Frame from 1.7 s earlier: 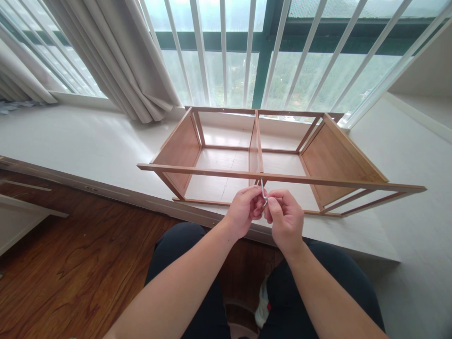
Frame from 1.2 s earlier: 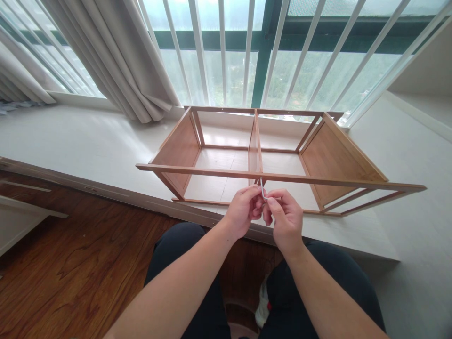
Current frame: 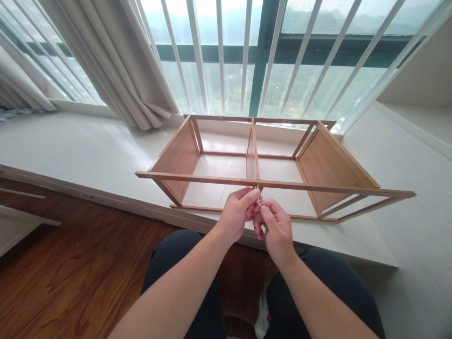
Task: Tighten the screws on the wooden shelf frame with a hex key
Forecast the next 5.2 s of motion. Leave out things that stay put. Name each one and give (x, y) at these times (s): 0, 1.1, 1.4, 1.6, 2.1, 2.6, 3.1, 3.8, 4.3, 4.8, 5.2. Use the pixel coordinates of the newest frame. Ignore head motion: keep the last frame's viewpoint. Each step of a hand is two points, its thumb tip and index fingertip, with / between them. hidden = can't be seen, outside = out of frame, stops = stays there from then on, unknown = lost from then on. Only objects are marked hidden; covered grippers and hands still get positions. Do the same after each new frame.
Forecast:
right hand: (262, 206)/(255, 213) (256, 208)/(261, 212) (253, 206)/(260, 209) (255, 205)/(260, 209) (262, 203)/(261, 210) (265, 205)/(262, 211) (267, 204)/(262, 212) (264, 204)/(258, 216) (262, 204)/(258, 219) stops

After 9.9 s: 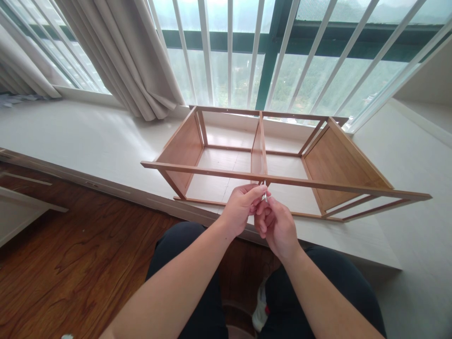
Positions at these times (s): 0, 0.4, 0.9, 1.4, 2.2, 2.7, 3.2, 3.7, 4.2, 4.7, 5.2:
right hand: (270, 197)/(259, 215) (274, 202)/(261, 215) (269, 206)/(261, 215) (274, 198)/(266, 213) (275, 198)/(266, 214) (273, 198)/(263, 213) (272, 199)/(261, 214) (272, 199)/(263, 215) (274, 197)/(266, 213) (271, 197)/(261, 207) (269, 199)/(263, 207)

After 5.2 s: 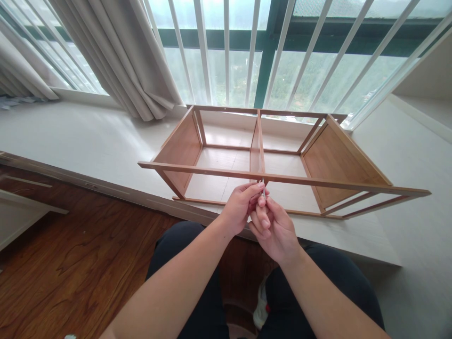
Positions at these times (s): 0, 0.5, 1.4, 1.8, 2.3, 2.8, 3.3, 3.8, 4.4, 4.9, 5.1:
left hand: (266, 184)/(266, 194) (265, 184)/(262, 197) (265, 186)/(266, 197) (266, 185)/(267, 197) (266, 184)/(267, 194) (265, 184)/(267, 195) (266, 186)/(267, 197) (266, 185)/(269, 195) (268, 190)/(271, 191) (271, 194)/(274, 198) (268, 194)/(273, 201)
right hand: (267, 197)/(260, 205) (268, 194)/(266, 213) (268, 194)/(263, 214) (269, 195)/(261, 209) (267, 196)/(261, 207) (264, 195)/(262, 214) (263, 193)/(270, 215) stops

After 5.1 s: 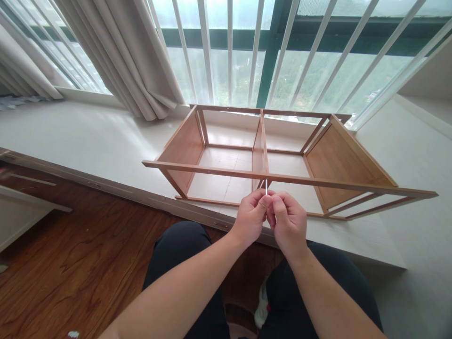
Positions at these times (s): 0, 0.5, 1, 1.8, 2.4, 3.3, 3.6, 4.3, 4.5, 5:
left hand: (273, 194)/(277, 201) (277, 196)/(279, 197) (276, 195)/(275, 194) (269, 187)/(274, 194) stops
right hand: (274, 195)/(272, 215) (275, 195)/(273, 214) (273, 195)/(268, 208) (272, 194)/(267, 211) (269, 194)/(264, 206) (267, 192)/(269, 210) (266, 192)/(271, 212) (270, 193)/(265, 208) (269, 194)/(265, 207) (271, 194)/(265, 212)

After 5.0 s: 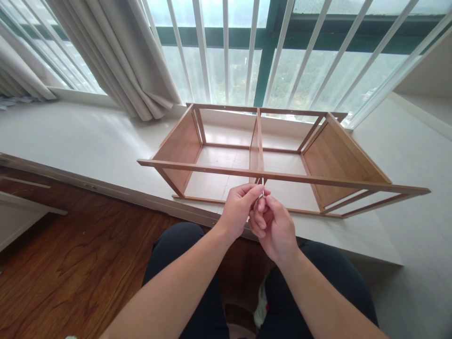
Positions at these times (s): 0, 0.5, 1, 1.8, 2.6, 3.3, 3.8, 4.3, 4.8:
right hand: (267, 194)/(261, 212) (269, 195)/(262, 213) (266, 196)/(260, 206) (263, 194)/(261, 206) (266, 192)/(263, 208) (260, 194)/(264, 208) (258, 193)/(258, 207) (263, 190)/(260, 202) (263, 190)/(257, 201)

